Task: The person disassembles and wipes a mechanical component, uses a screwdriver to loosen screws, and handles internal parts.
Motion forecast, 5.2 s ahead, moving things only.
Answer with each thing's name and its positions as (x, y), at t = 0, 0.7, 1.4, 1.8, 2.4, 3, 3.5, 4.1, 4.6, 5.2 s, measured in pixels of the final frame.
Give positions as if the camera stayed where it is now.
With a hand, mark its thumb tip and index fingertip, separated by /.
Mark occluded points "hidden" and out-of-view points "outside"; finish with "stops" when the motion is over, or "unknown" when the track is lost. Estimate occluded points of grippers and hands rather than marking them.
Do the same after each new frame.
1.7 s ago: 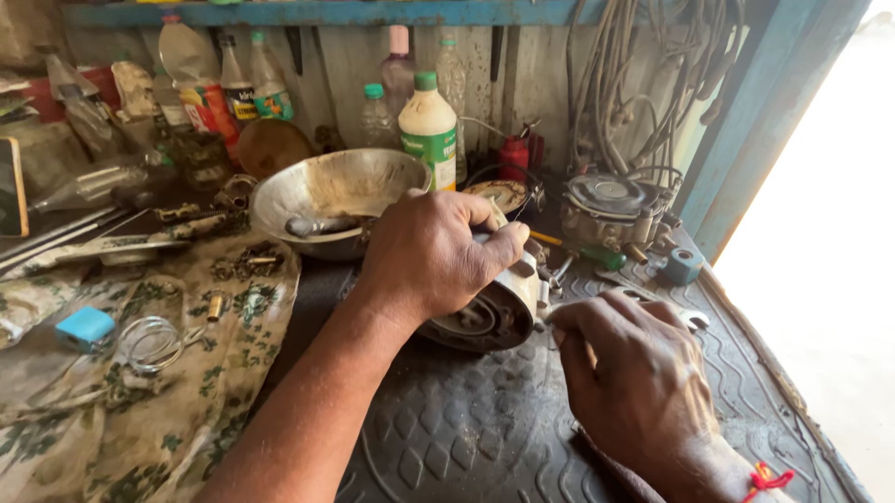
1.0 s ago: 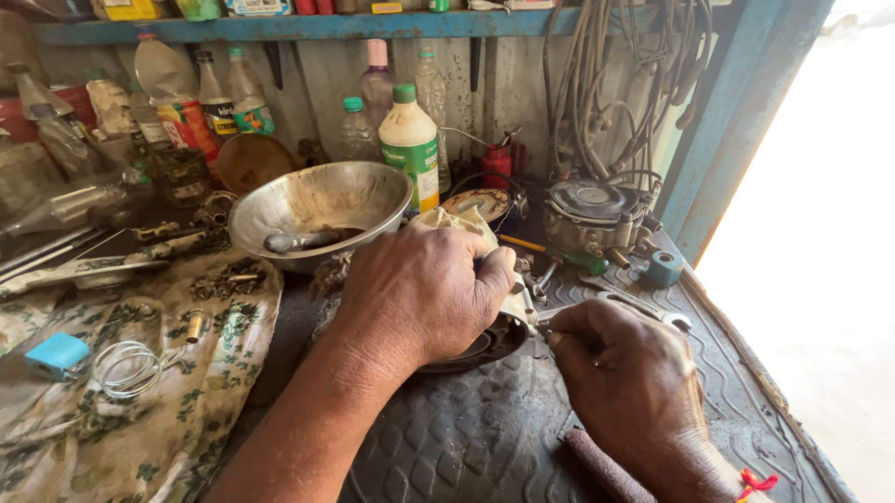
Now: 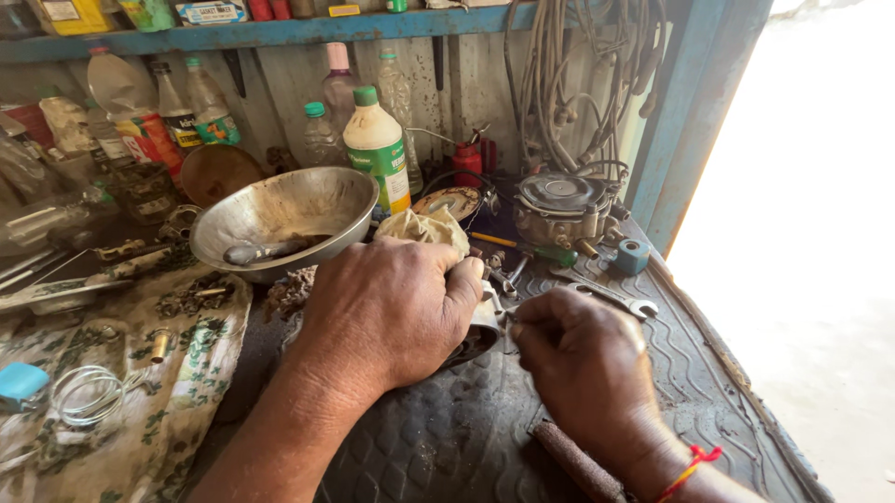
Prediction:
right hand: (512, 326)/(522, 318) (513, 327)/(515, 317) (515, 329)/(517, 312) (521, 331)/(527, 324) (517, 332)/(532, 327) (522, 334)/(527, 321) (522, 330)/(526, 317) (532, 318)/(536, 306) (522, 317)/(526, 310) (527, 330)/(535, 309)

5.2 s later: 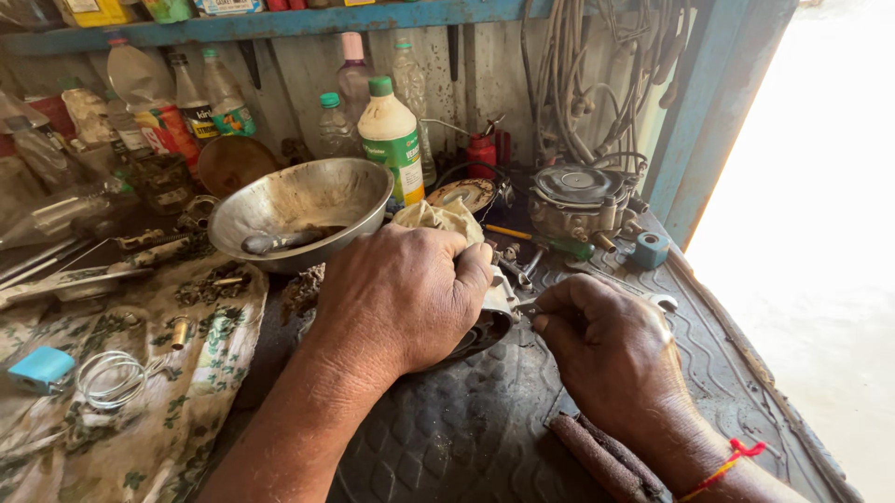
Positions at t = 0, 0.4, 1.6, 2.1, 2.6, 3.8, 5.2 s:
flat steel blade with hole: (526, 306) (526, 302) (516, 317) (512, 320) (512, 319) (523, 305) (514, 406)
left hand: (486, 248)/(459, 275) (489, 253)/(462, 272) (490, 256)/(466, 266) (494, 259)/(471, 263) (497, 262)/(475, 265) (478, 240)/(459, 261) (508, 313)/(483, 303)
right hand: (538, 325)/(547, 304) (543, 309)/(549, 301) (541, 325)/(519, 318) (540, 326)/(516, 317) (550, 341)/(518, 321) (532, 325)/(535, 321) (455, 267)/(432, 250)

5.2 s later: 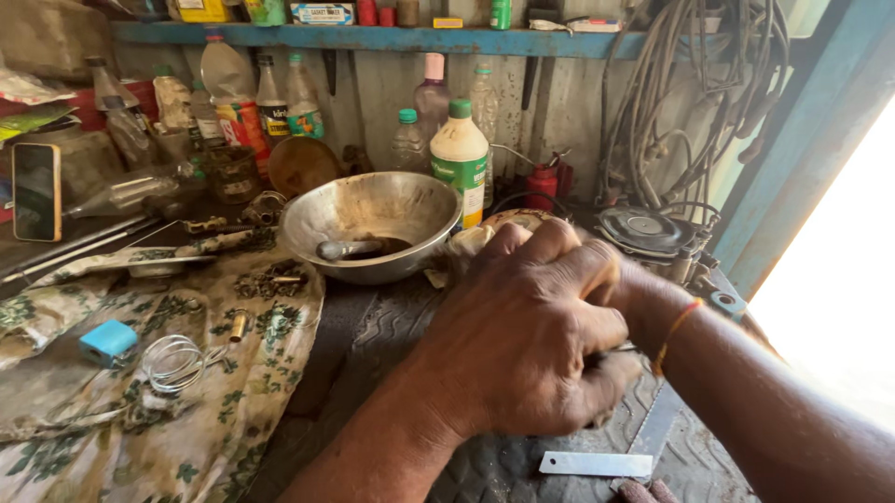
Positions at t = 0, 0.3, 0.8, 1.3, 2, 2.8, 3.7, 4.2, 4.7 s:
round metal regulator housing: (587, 370) (554, 341) (545, 347) (537, 336) (525, 325) (503, 266) (348, 130) (350, 151) (293, 129)
cream cloth rag: (471, 242) (480, 235) (491, 226) (640, 337) (591, 370) (666, 302) (432, 242) (430, 243) (390, 228)
brown cotton waste wad: hidden (434, 227) (451, 333) stops
flat steel blade with hole: (597, 464) (597, 464) (597, 464) (597, 464) (597, 464) (597, 464) (583, 471) (577, 474) (676, 476)
left hand: (636, 370)/(600, 353) (628, 345)/(586, 344) (584, 294)/(546, 296) (586, 262)/(544, 267) (608, 317)/(549, 263) (513, 216)/(491, 197) (248, 152)/(313, 106) (248, 163)/(309, 119) (198, 153)/(269, 92)
right hand: (538, 303)/(515, 281) (503, 233)/(473, 215) (541, 228)/(536, 218) (677, 307)/(652, 297) (620, 329)/(628, 319) (703, 287)/(696, 256) (573, 443)/(569, 410) (583, 489)/(591, 455) (676, 500)/(671, 469)

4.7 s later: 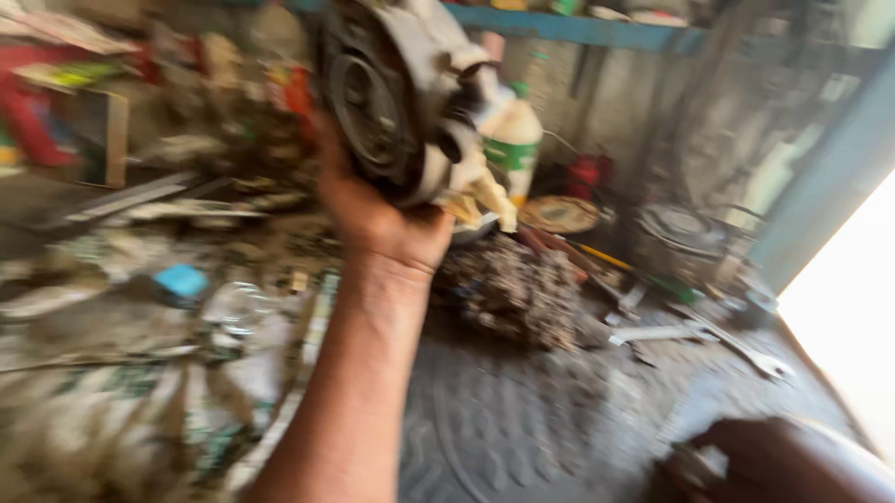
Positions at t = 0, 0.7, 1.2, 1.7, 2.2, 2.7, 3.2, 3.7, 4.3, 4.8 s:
round metal regulator housing: (399, 98) (401, 102) (506, 152) (504, 145) (534, 155) (518, 174) (565, 225) (549, 207) (556, 209) (560, 211)
cream cloth rag: (480, 198) (483, 201) (500, 255) (520, 251) (544, 269) (530, 276) (537, 312) (531, 300) stops
brown cotton waste wad: (510, 291) (538, 273) (482, 302) (743, 377) (570, 441) (549, 463) (558, 450) stops
blue-grey hacksaw blade piece: (716, 407) (716, 407) (716, 407) (716, 407) (716, 407) (691, 364) (675, 337) hidden hidden hidden
shiny steel wrench: (660, 334) (660, 334) (660, 334) (660, 334) (660, 334) (660, 334) (660, 334) (667, 354) (717, 329) (676, 244)
left hand: (315, 112)/(381, 60) (314, 123)/(366, 76) (413, 117)/(465, 116) (428, 124)/(480, 115) (466, 121)/(517, 114) (453, 144)/(499, 129) (505, 173)/(527, 180) (487, 164)/(524, 166) (494, 167)/(526, 175) (498, 166)/(538, 171)
right hand: (705, 483)/(700, 456) (403, 290)/(402, 274) (451, 327)/(452, 304) (684, 377)/(659, 339) outside/(617, 483) (622, 404)/(614, 365) (686, 367)/(701, 363) (701, 370)/(709, 360) (748, 354)/(758, 355) (680, 276)/(675, 245)

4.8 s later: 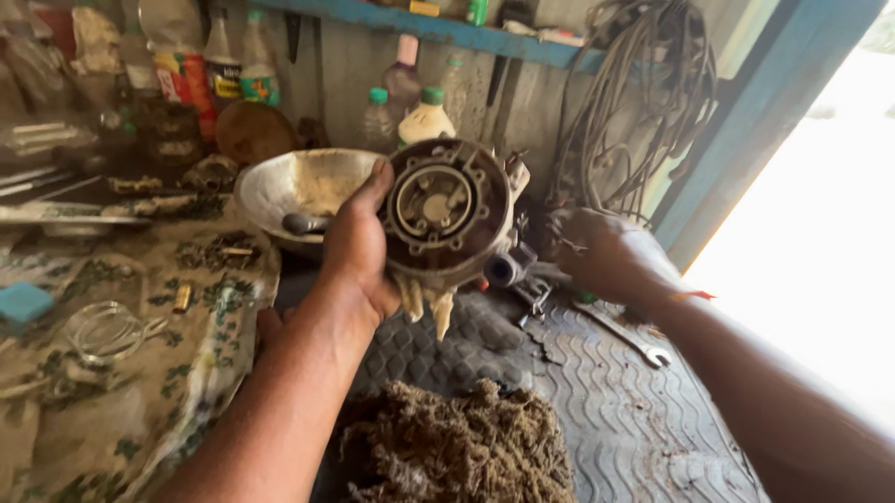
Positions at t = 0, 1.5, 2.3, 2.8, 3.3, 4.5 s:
round metal regulator housing: (447, 211) (421, 201) (471, 251) (474, 250) (477, 247) (457, 220)
cream cloth rag: (427, 303) (413, 297) (427, 338) (434, 332) (438, 330) (428, 316)
brown cotton waste wad: (454, 444) (430, 426) (723, 396) (519, 440) (551, 425) (718, 352)
shiny steel wrench: (562, 240) (526, 299) stops
left hand: (381, 164)/(425, 169) (355, 166)/(396, 168) (434, 190)/(454, 196) (437, 193)/(447, 190) (441, 188)/(454, 188) (404, 172)/(438, 173)
right hand: (568, 270)/(564, 241) (500, 452)/(472, 444) (750, 396)/(717, 382) outside (624, 490)/(575, 457) (755, 422)/(683, 371)

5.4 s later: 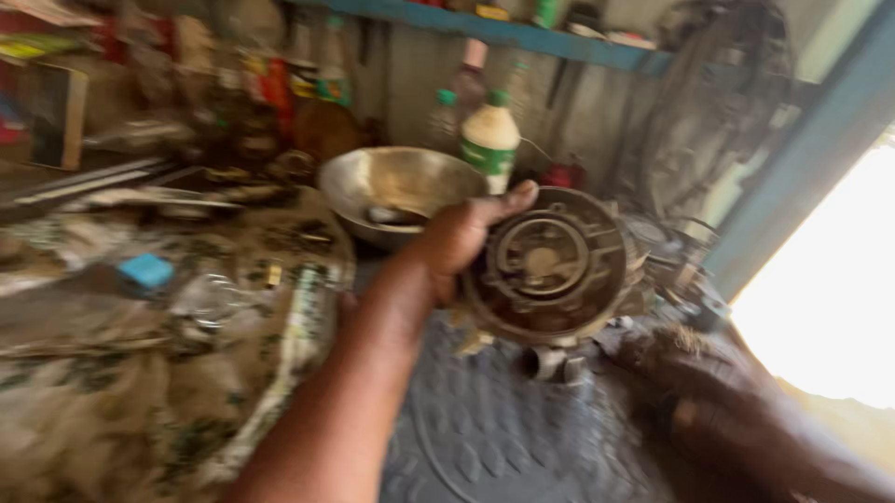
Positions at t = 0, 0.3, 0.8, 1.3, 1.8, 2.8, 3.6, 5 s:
round metal regulator housing: (548, 265) (524, 242) (534, 224) (539, 236) (541, 254) (516, 225) (526, 240) (547, 372)
cream cloth rag: (471, 335) (466, 316) (485, 311) (478, 315) (480, 329) (464, 311) (474, 322) (503, 277)
brown cotton waste wad: (657, 363) (541, 366) (542, 375) (543, 385) (544, 395) (415, 392) (438, 414) (602, 255)
left hand: (524, 188)/(546, 224) (480, 185)/(503, 200) (479, 172)/(514, 193) (497, 182)/(527, 208) (508, 192)/(535, 213) (467, 167)/(504, 190) (493, 181)/(528, 206) (529, 230)/(514, 239)
right hand: (683, 412)/(656, 371) (562, 408)/(544, 354) (393, 432)/(349, 388) (626, 401)/(597, 362) (602, 443)/(572, 416) (416, 423)/(382, 389) (520, 491)/(480, 465) (600, 333)/(582, 327)

